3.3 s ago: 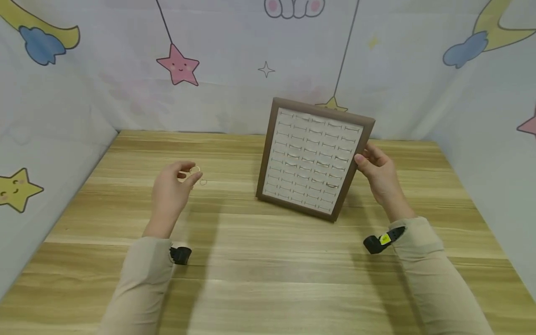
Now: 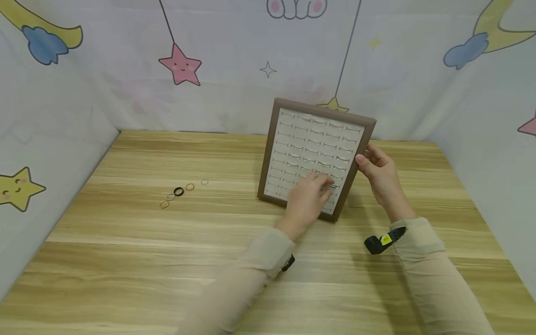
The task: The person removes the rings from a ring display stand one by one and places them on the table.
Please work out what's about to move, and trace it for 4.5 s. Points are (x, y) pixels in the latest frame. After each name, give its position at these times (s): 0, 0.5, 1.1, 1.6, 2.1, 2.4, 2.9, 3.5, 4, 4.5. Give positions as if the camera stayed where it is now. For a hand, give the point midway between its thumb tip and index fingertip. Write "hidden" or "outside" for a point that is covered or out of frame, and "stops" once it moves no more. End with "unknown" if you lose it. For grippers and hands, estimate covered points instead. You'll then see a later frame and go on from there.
shiny metal band ring: (332, 186) (332, 186) (332, 186) (333, 187) (311, 180) (261, 173) (180, 179) (157, 202) (156, 207) hidden
left hand: (328, 188) (330, 188) (328, 190) (328, 193) (311, 182) (267, 169) (189, 176) (158, 201) (158, 208) unknown

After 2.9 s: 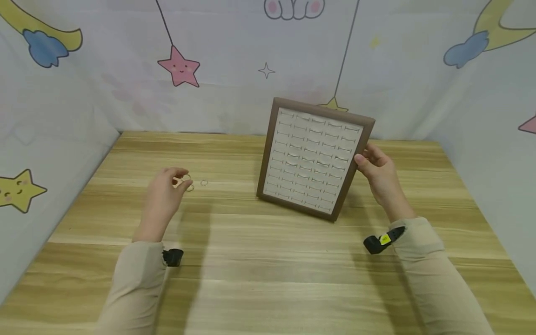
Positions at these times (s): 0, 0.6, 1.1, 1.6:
shiny metal band ring: (179, 180) (157, 202) (155, 208) hidden
left hand: (188, 177) (158, 202) (157, 209) unknown

